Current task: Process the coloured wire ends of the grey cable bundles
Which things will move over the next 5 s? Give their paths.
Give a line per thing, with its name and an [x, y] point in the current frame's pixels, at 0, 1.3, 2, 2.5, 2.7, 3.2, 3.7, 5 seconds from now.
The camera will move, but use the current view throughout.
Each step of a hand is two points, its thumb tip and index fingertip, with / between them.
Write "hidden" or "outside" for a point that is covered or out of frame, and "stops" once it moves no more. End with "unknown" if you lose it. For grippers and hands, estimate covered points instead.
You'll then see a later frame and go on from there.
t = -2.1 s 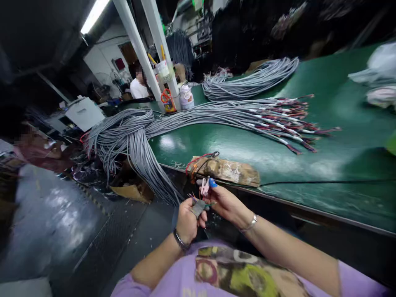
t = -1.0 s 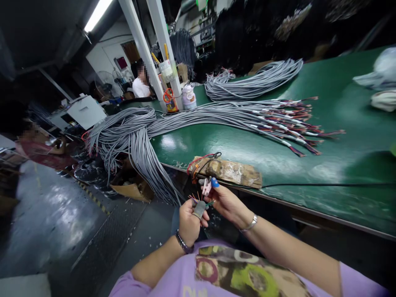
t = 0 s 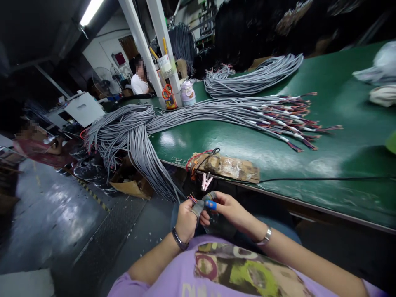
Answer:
right hand: [209, 202]/[209, 205] [204, 200]/[207, 204] [213, 181]/[209, 189] [209, 175]/[201, 181] [208, 175]/[203, 181] [214, 174]/[208, 185] [208, 179]/[205, 185] [205, 200]/[207, 202]

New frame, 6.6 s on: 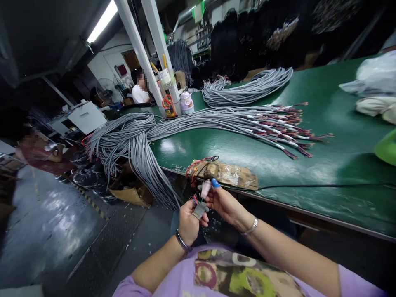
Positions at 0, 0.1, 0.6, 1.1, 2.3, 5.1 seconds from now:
left hand: [203, 204]/[205, 209] [203, 206]/[204, 212] [204, 204]/[206, 213] [203, 203]/[203, 211] [205, 216]/[202, 218] [152, 209]/[140, 190]
right hand: [210, 181]/[204, 190] [210, 181]/[206, 192] [208, 185]/[205, 193] [207, 184]/[203, 189] [226, 195]/[223, 196] [334, 139]/[308, 125]

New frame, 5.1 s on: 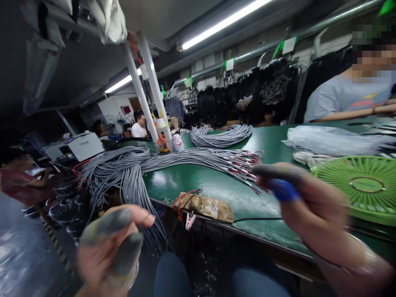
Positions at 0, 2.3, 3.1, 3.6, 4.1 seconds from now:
bunch of grey cables: hidden [183, 160] [188, 162] [198, 172] [203, 155]
left hand: [144, 219]/[137, 204] [157, 172]/[153, 164] [160, 171]/[161, 165] [168, 183]/[169, 176] [171, 151]/[171, 149]

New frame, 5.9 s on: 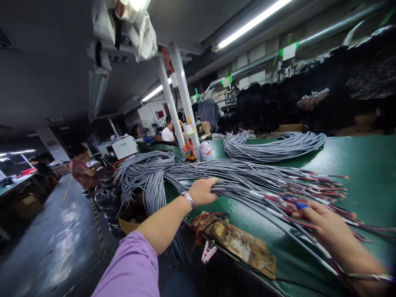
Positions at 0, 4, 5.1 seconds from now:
bunch of grey cables: [254, 198] [145, 248] [175, 267]
left hand: [216, 194]/[221, 186] [174, 275]/[174, 275] outside

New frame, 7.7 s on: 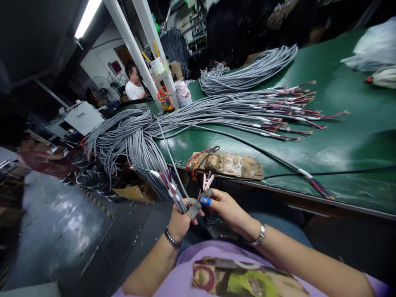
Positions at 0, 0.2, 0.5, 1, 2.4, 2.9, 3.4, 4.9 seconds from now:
bunch of grey cables: [175, 195] [185, 193] [179, 189] [177, 192] [181, 190] [171, 194] [166, 195] [180, 180]
single grey cable with coloured wire ends: [178, 173] [173, 166] [172, 163] [173, 168] [169, 160] [171, 168] [172, 168] [170, 158]
left hand: [201, 204]/[201, 209] [207, 206]/[205, 208] [203, 200]/[202, 205] [201, 201]/[201, 208] [203, 203]/[202, 209] [198, 200]/[197, 205] [194, 199]/[195, 204] [207, 198]/[202, 205]
right hand: [200, 200]/[201, 201] [201, 199]/[204, 200] [202, 197]/[206, 200] [197, 198]/[201, 199] [196, 196]/[200, 200] [194, 195]/[198, 200] [198, 201]/[202, 204] [212, 173]/[202, 179]

